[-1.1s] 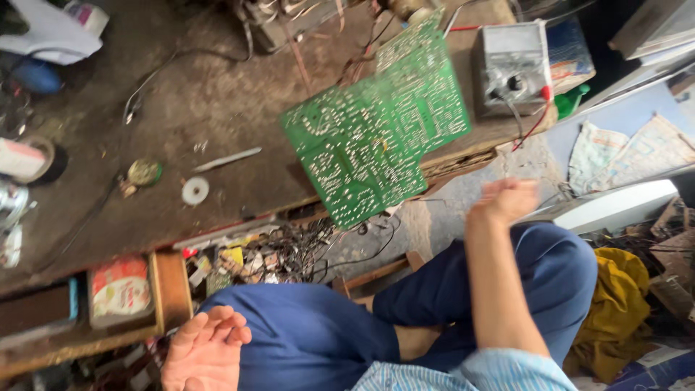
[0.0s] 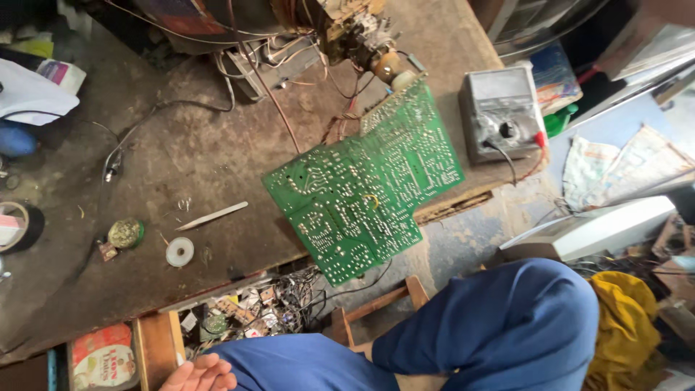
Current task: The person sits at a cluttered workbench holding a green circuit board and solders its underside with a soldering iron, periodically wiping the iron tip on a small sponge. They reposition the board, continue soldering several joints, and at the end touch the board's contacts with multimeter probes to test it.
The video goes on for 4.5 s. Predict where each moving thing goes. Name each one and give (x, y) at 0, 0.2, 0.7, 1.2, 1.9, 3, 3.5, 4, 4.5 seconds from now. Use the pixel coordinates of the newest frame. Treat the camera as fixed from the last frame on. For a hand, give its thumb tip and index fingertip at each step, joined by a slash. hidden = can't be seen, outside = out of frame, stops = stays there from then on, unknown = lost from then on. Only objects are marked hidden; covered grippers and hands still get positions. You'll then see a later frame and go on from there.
red-lead multimeter probe: hidden hidden (360, 334) (323, 263) (345, 209) stops
black multimeter probe: hidden hidden (421, 336) (537, 299) (426, 237) (392, 224) (393, 224) (391, 222) (404, 234)
left hand: (189, 354)/(222, 346) (229, 355)/(225, 329) (375, 350)/(373, 336) (334, 261)/(321, 255) (351, 207)/(342, 195) (353, 207)/(342, 195) unknown

